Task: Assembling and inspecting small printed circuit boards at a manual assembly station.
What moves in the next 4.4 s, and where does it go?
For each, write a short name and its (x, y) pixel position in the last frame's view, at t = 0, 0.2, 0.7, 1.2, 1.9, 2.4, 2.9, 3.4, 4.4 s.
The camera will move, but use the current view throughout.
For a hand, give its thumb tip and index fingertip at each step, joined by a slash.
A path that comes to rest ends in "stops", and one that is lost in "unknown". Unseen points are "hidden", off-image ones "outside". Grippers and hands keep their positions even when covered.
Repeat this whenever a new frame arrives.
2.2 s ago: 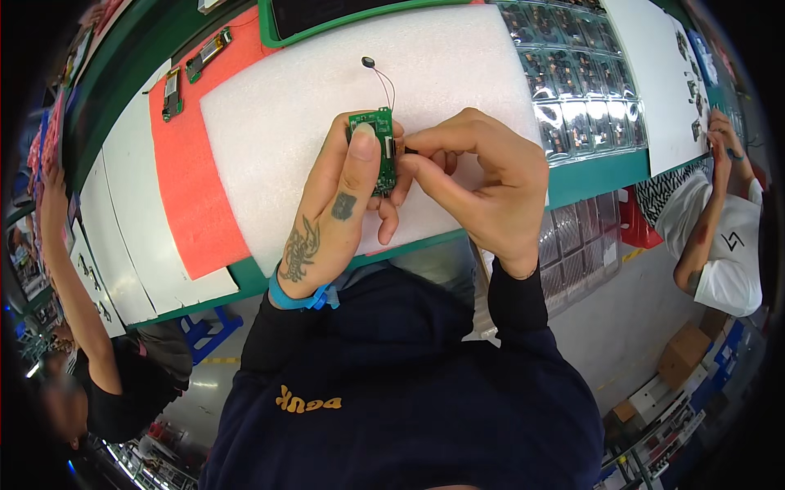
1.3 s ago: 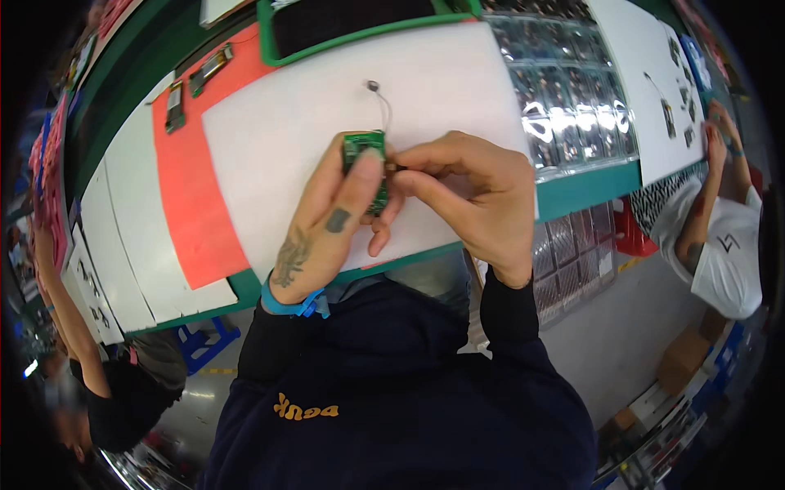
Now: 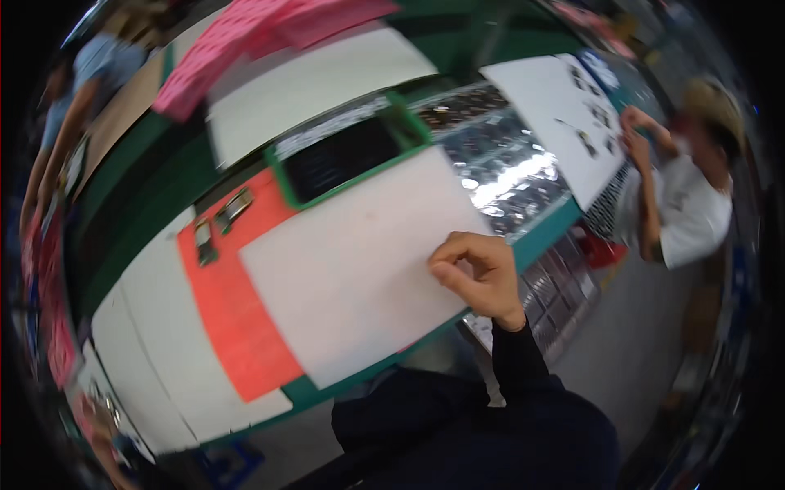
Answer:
green circuit board with wired speaker: (586, 143) (586, 143) (577, 142) (513, 243) (359, 272) (357, 268) (377, 268) (376, 272) (358, 273)
small camera module with ribbon cable: hidden hidden hidden hidden hidden (434, 106) (407, 250) (392, 266) (380, 261)
left hand: (93, 381)/(103, 380) (102, 396)/(100, 385) (244, 393)/(253, 371) (505, 316)/(486, 269) (361, 251)/(371, 256) (379, 258)/(381, 263) (362, 241)/(391, 251) (350, 241)/(391, 247) (362, 266)/(366, 260)
right hand: (434, 268)/(432, 263) (558, 179)/(551, 172) (582, 152)/(586, 144) (524, 278)/(537, 259) (445, 107)/(441, 102) (446, 112)/(443, 107) (416, 263)/(413, 245) (402, 277)/(398, 268) (393, 276)/(387, 273)

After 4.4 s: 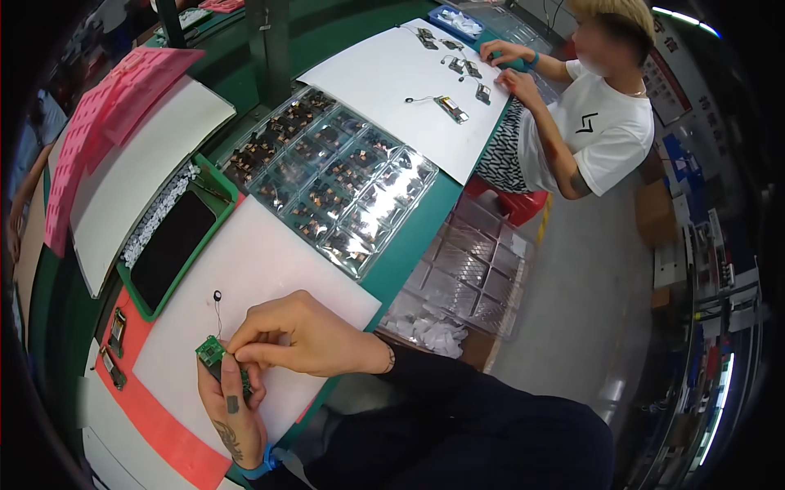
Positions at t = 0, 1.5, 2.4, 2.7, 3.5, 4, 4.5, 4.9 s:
green circuit board with wired speaker: (451, 109) (451, 109) (405, 181) (252, 387) (213, 376) (205, 378) (212, 375) (213, 376)
right hand: (249, 360)/(241, 360) (299, 298)/(275, 288) (411, 198)/(408, 183) (307, 376)/(295, 370) (247, 156)/(254, 154) (240, 221)/(232, 220) (246, 361)/(232, 350) (243, 364)/(231, 355)

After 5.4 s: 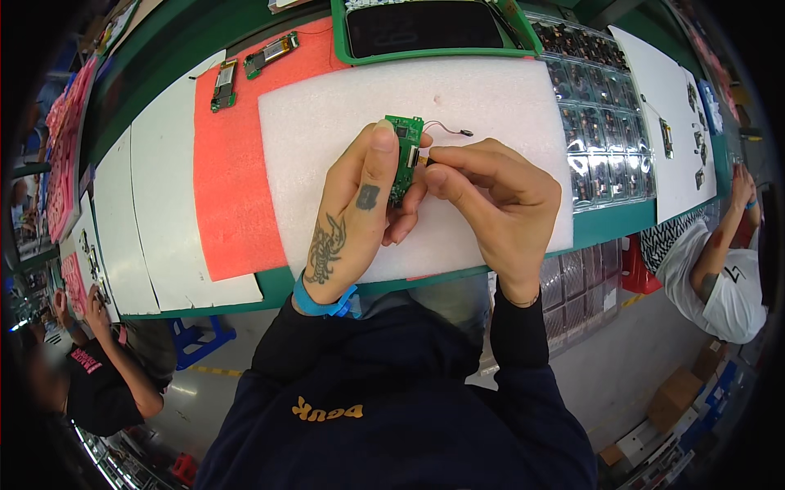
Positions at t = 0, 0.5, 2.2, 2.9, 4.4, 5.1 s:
green circuit board with wired speaker: (402, 158) (422, 152) hidden hidden hidden hidden
green circuit board with wired speaker: (666, 137) (666, 137) (655, 120) (324, 166) (341, 186) (345, 179)
small camera module with ribbon cable: hidden hidden hidden hidden (529, 50) (363, 178)
left hand: (378, 117)/(433, 141) (409, 131)/(439, 147) (83, 342)/(80, 331) (318, 145)/(351, 144) (360, 174)/(362, 173) (313, 136)/(370, 160)
right hand: (432, 178)/(432, 156) (440, 173)/(440, 152) (661, 136)/(668, 128) (492, 107)/(476, 102) (541, 62)/(539, 51) (382, 199)/(371, 173)

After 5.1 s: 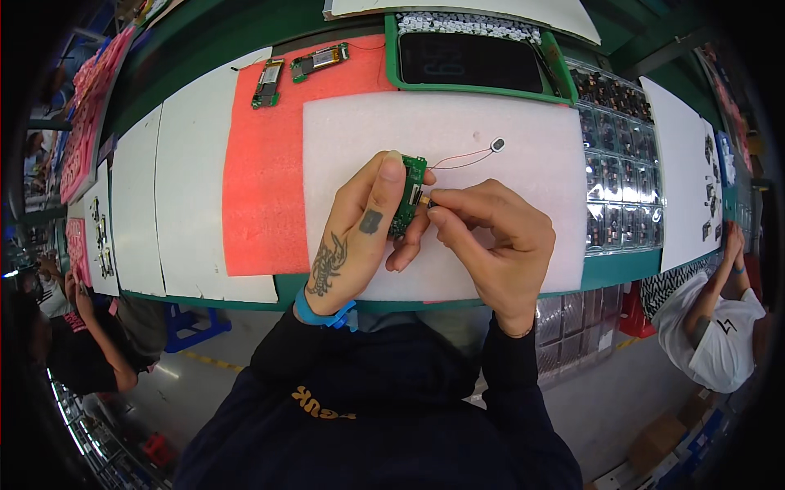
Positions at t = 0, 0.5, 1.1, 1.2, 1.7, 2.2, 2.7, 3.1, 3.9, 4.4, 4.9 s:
green circuit board with wired speaker: (406, 196) (409, 195) (412, 182) (425, 174) (251, 161) hidden hidden hidden hidden hidden hidden
left hand: (391, 151)/(434, 183) (392, 155)/(436, 180) (428, 182)/(436, 182) (446, 190)/(445, 184) (253, 155)/(246, 133) (111, 230)/(104, 216) (153, 233)/(165, 222) (271, 245)/(286, 218) (436, 269)/(443, 257) (425, 250)/(436, 241) (425, 246)/(435, 236)
right hand: (439, 223)/(436, 197) (438, 222)/(437, 197) (454, 210)/(447, 191) (465, 208)/(458, 188) (525, 182)/(517, 209) (595, 252)/(568, 281) (699, 203)/(704, 210) (695, 205)/(697, 209) (689, 190)/(688, 190) (688, 186)/(687, 186) (684, 186)/(689, 190)

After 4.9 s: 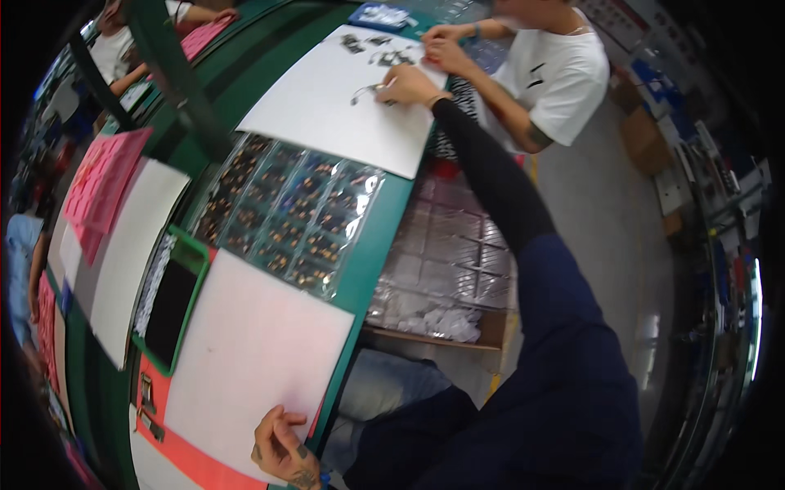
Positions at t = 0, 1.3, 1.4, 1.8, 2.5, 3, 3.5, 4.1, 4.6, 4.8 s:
green circuit board with wired speaker: (385, 93) (225, 408) (226, 407) (226, 407) (229, 404) (234, 403) (235, 402) (234, 382) outside hidden
small camera module with ribbon cable: hidden hidden hidden (219, 207) (237, 375) (244, 392) (242, 389) hidden hidden hidden
left hand: (278, 419)/(280, 406) (228, 397)/(233, 391) (231, 397)/(236, 392) (228, 394)/(240, 391) (210, 395)/(236, 386) (201, 397)/(240, 385) (213, 392)/(239, 382) (238, 390)/(245, 387) outside unknown
right hand: (384, 96)/(393, 87) (221, 196)/(218, 194) (220, 201)/(218, 198) (219, 199)/(222, 193) (252, 381)/(233, 368) (261, 398)/(241, 391) (257, 393)/(239, 385) (266, 370)/(254, 364) (261, 339)/(264, 347) (256, 351)/(263, 356)

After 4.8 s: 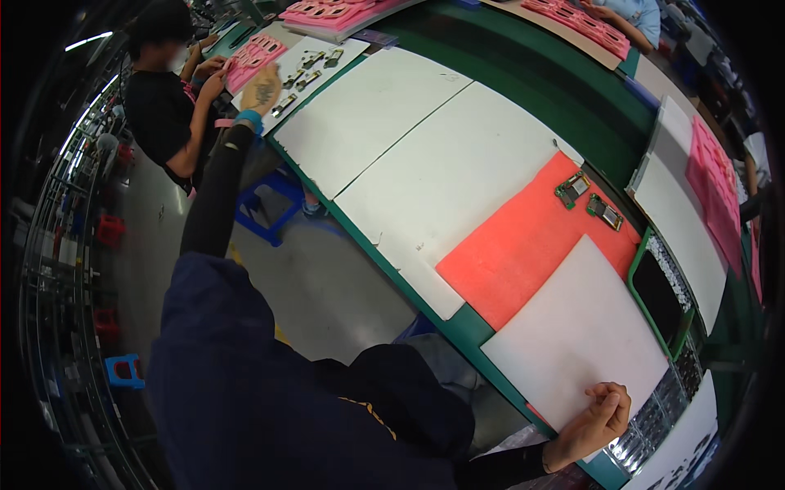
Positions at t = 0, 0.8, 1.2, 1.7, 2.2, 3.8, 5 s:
green circuit board with wired speaker: outside outside outside (612, 405) (602, 344) (618, 365) hidden
left hand: (283, 73)/(282, 71) (359, 122)/(358, 99) (477, 225)/(490, 207) (630, 423)/(633, 403) (616, 358)/(608, 355) (610, 385)/(611, 370) (543, 142)/(531, 122)
right hand: (616, 392)/(603, 386) (663, 489)/outside outside (594, 427)/(602, 419) (686, 354)/(689, 349) (610, 392)/(611, 383) (667, 463)/(672, 461)

